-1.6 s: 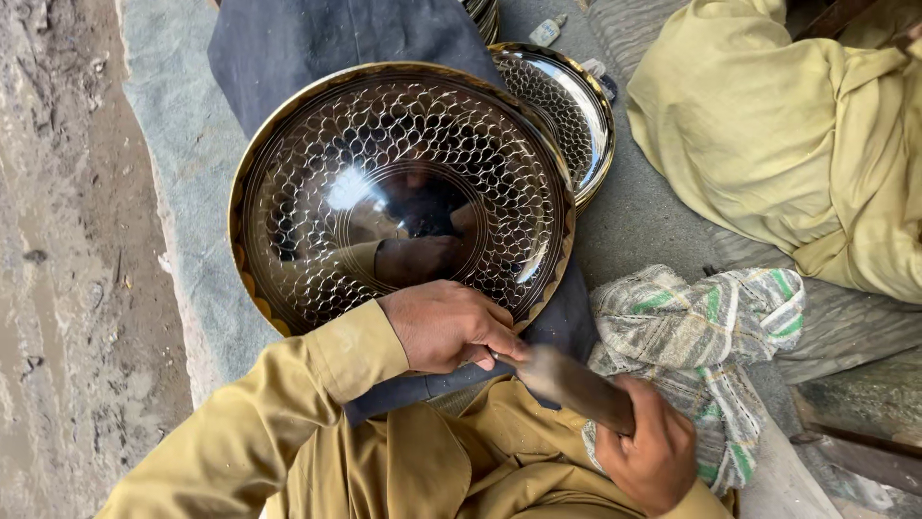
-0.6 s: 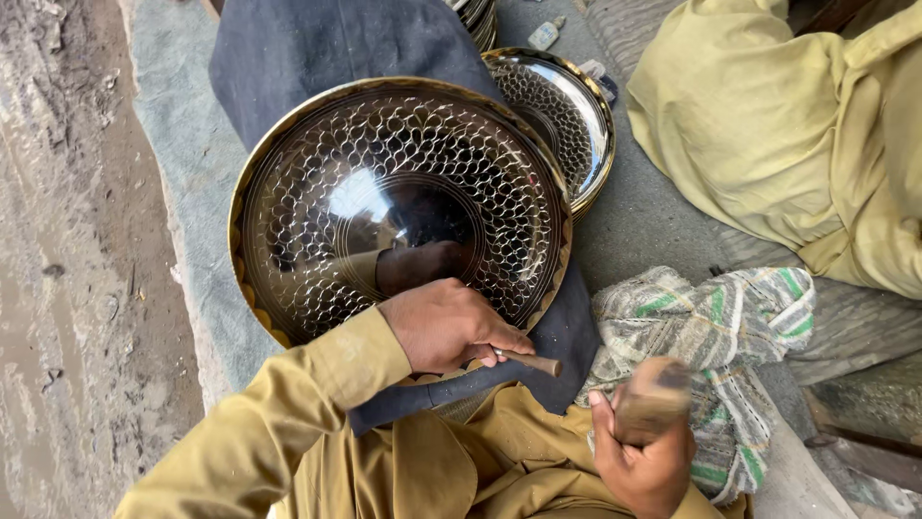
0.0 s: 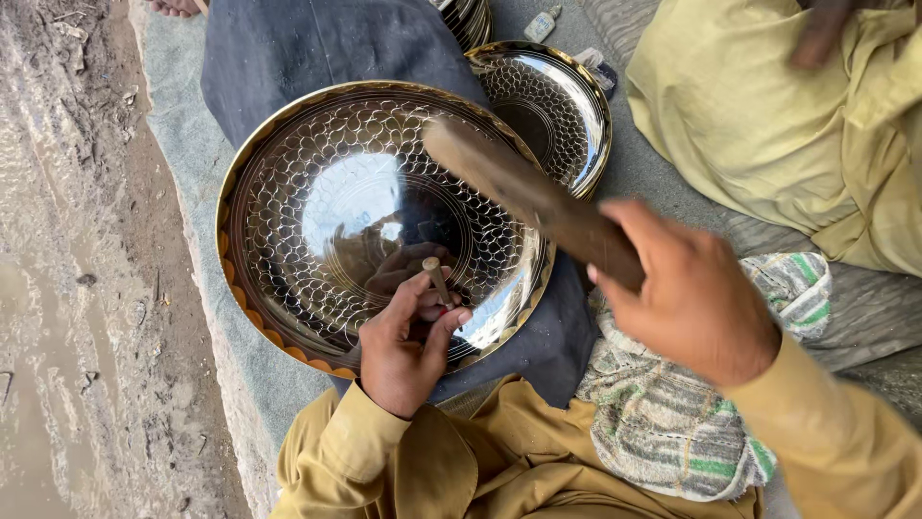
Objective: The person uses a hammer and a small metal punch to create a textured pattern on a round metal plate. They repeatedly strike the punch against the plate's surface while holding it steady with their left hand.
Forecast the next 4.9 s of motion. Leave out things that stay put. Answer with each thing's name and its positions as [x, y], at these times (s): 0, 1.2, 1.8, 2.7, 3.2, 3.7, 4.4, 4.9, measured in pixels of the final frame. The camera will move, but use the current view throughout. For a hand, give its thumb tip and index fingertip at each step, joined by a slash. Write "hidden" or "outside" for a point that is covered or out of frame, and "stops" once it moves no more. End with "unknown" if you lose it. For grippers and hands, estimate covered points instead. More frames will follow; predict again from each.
wooden mallet stick: [569, 221] [611, 345] [620, 353] [580, 356] [583, 260] [616, 262] [588, 348] [595, 331]
small metal punch: [438, 283] [525, 337] [515, 314] [498, 323] [419, 281] [440, 281] [499, 305] [515, 318]
left hand: [462, 312]/[441, 270] [494, 348]/[533, 327] [477, 330]/[512, 299] [456, 329]/[501, 311] [448, 303]/[418, 274] [458, 301]/[441, 264] [485, 331]/[508, 290] [478, 331]/[513, 305]
right hand: [599, 270]/[602, 222] [610, 386]/[639, 360] [604, 392]/[624, 368] [600, 397]/[620, 359] [620, 306]/[620, 250] [657, 272]/[626, 242] [601, 384]/[628, 358] [592, 375]/[615, 356]

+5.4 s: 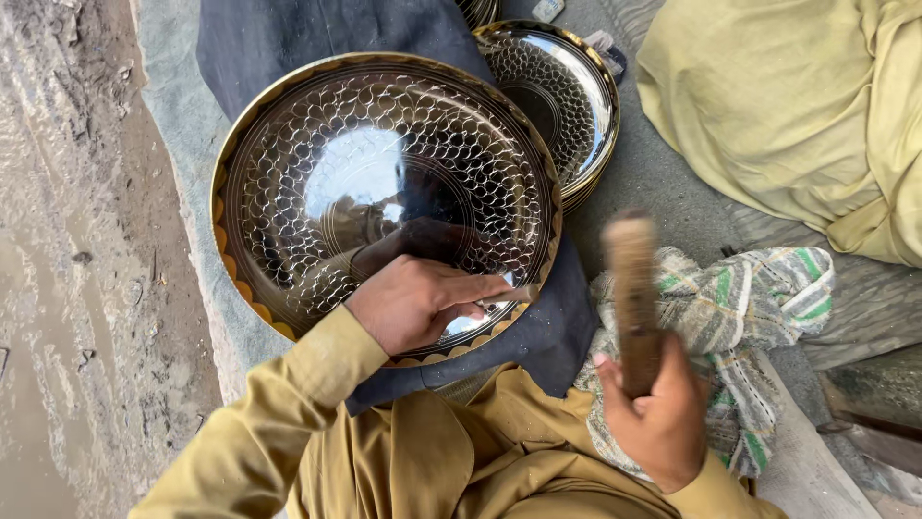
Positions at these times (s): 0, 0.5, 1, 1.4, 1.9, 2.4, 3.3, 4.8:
wooden mallet stick: [635, 314] [597, 292] [604, 246] [605, 241] [593, 265] [600, 306] [591, 290] [581, 242]
small metal punch: [506, 296] [485, 279] [417, 266] [424, 267] [465, 264] [495, 277] [479, 275] [434, 261]
left hand: [477, 317]/[505, 279] [475, 306]/[483, 265] [446, 287]/[427, 255] [449, 287]/[428, 255] [470, 294]/[463, 254] [474, 307]/[508, 267] [471, 296]/[489, 261] [446, 280]/[436, 246]
right hand: [599, 360]/[629, 346] [618, 335]/[632, 304] [622, 305]/[644, 253] [635, 253]/[605, 205] [645, 325]/[640, 265] [605, 361]/[624, 335] [607, 338]/[613, 301] [645, 269]/[616, 215]

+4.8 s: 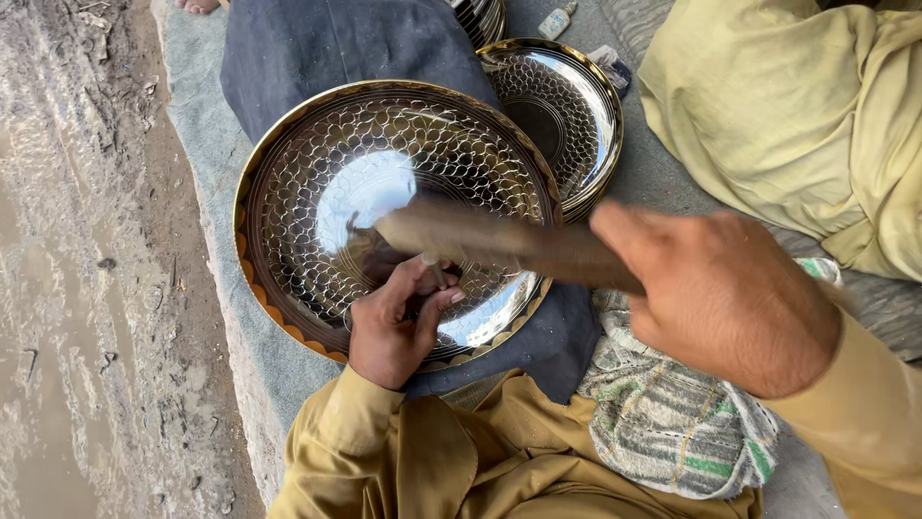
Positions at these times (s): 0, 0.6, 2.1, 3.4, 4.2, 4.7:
wooden mallet stick: [576, 255] [596, 300] [549, 265] [563, 244] [578, 235] [548, 228]
small metal punch: [436, 274] hidden [426, 286] hidden hidden [405, 315]
left hand: [448, 292]/[438, 260] [474, 304]/[474, 265] [432, 299]/[424, 273] [440, 319]/[400, 314] [443, 314]/[414, 313] [439, 331]/[407, 310]
right hand: [639, 280]/[609, 228] [635, 339]/[638, 299] [611, 309]/[594, 267] [496, 269]/[492, 239] [503, 245]/[505, 224] [567, 235]/[517, 186]

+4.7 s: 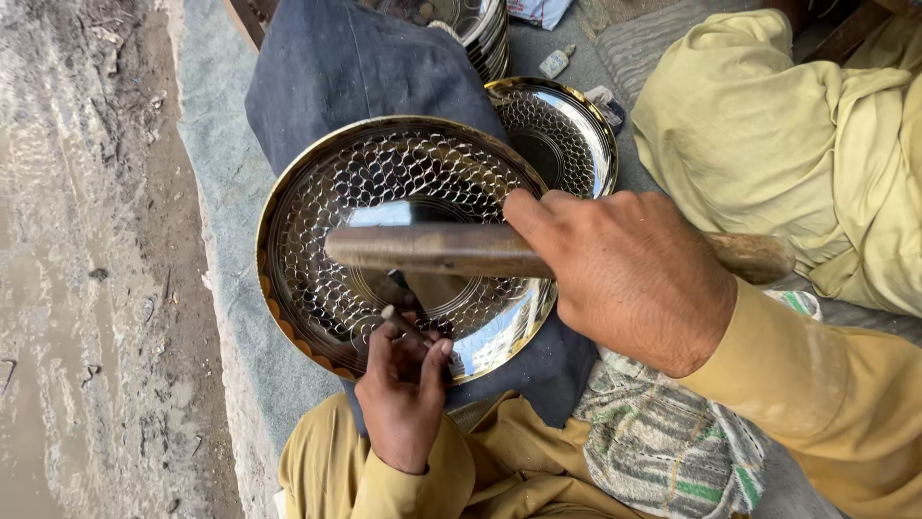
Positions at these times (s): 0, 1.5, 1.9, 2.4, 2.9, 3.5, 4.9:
wooden mallet stick: [555, 252] [631, 380] [619, 356] [597, 313] [550, 192] [609, 278] [600, 333]
small metal punch: [408, 327] hidden [346, 429] [331, 411] [307, 382] [469, 292] [479, 293]
large round patterned metal plate: [408, 251] [374, 296] [374, 296] [374, 296] [374, 296] [377, 271] [386, 264]
left hand: [440, 345]/[410, 323] [272, 456]/[279, 446] [354, 424]/[342, 415] [325, 426]/[317, 426] [344, 394]/[311, 368] [457, 317]/[475, 275] [472, 320]/[499, 279]
right hand: [572, 259]/[528, 212] [629, 373]/[614, 353] [627, 342]/[628, 332] [611, 345]/[619, 313] [540, 243]/[564, 214] [616, 334]/[638, 289] [585, 380]/[608, 365]

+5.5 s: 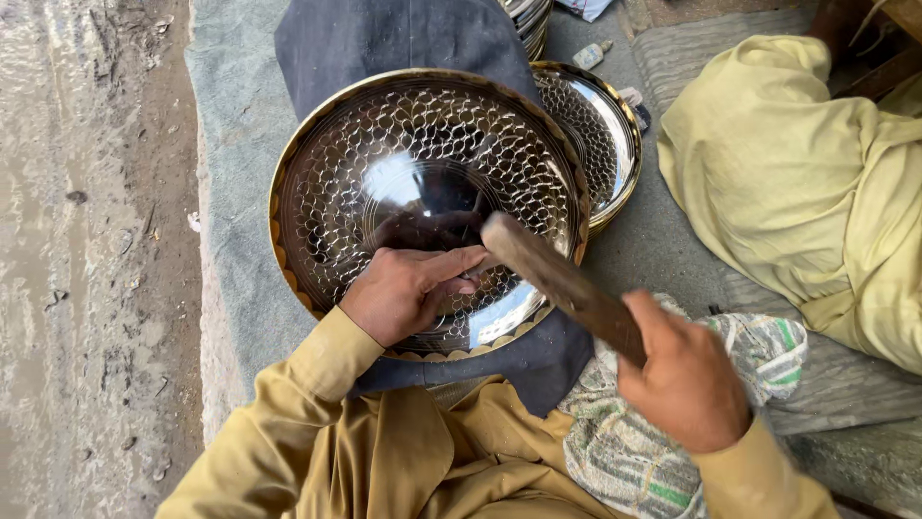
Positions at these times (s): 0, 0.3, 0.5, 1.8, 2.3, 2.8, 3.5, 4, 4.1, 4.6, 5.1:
wooden mallet stick: [583, 300] [574, 256] [523, 236] [590, 355] [636, 315] [562, 268] [569, 287] [553, 347] [582, 326] [574, 303] [539, 262]
small metal punch: [481, 265] [456, 255] [408, 267] [506, 299] [495, 279] [455, 260] [476, 283] [490, 298] [477, 270] [470, 269] [388, 279]
left hand: [468, 289]/[487, 252] [448, 279]/[456, 242] [426, 284]/[411, 267] [467, 306]/[507, 286] [454, 292]/[497, 265] [441, 284]/[455, 249] [434, 286]/[433, 269] [461, 309]/[500, 286] [459, 299]/[486, 258] [449, 288]/[466, 253] [417, 283]/[405, 265]
right hand: [622, 349]/[623, 313] [621, 298]/[618, 254] [594, 264]/[584, 229] [564, 374]/[596, 361] [600, 349]/[632, 340] [615, 304]/[612, 274] [611, 315]/[592, 273] [555, 387]/[572, 366] [567, 376]/[592, 355] [593, 351]/[599, 315] [590, 263]/[570, 253]

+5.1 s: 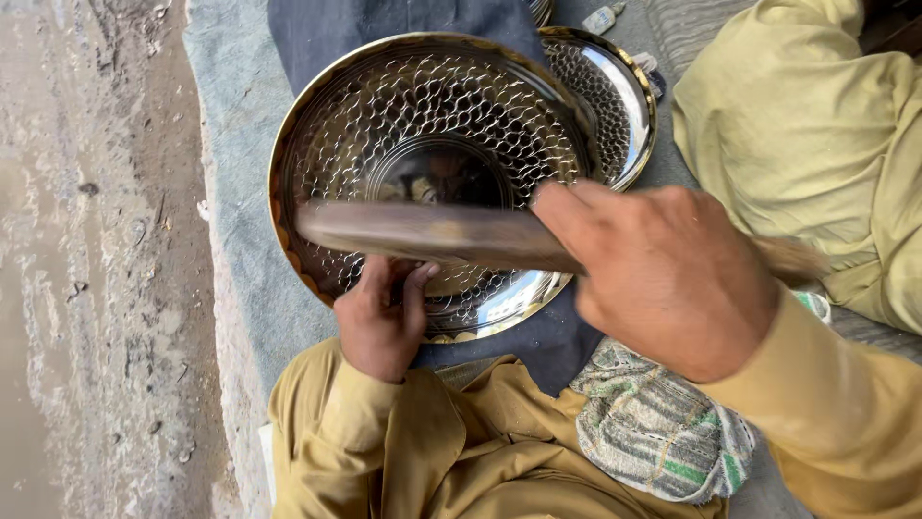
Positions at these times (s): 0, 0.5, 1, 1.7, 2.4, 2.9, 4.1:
wooden mallet stick: [547, 242] [544, 185] [609, 158] [606, 272] [581, 316] [605, 275] [601, 268]
small metal punch: [391, 263] [302, 275] [410, 239] [471, 257] [505, 271] [470, 249] [456, 243]
left hand: [422, 266]/[409, 249] [352, 282]/[311, 247] [439, 269]/[418, 220] [464, 271]/[482, 235] [461, 274]/[516, 256] [455, 274]/[467, 237] [448, 272]/[455, 239]
right hand: [603, 242]/[581, 232] [596, 236]/[604, 176] [588, 225]/[624, 184] [650, 313]/[639, 266] [590, 356]/[603, 333] [613, 329]/[634, 287] [641, 314]/[647, 276]

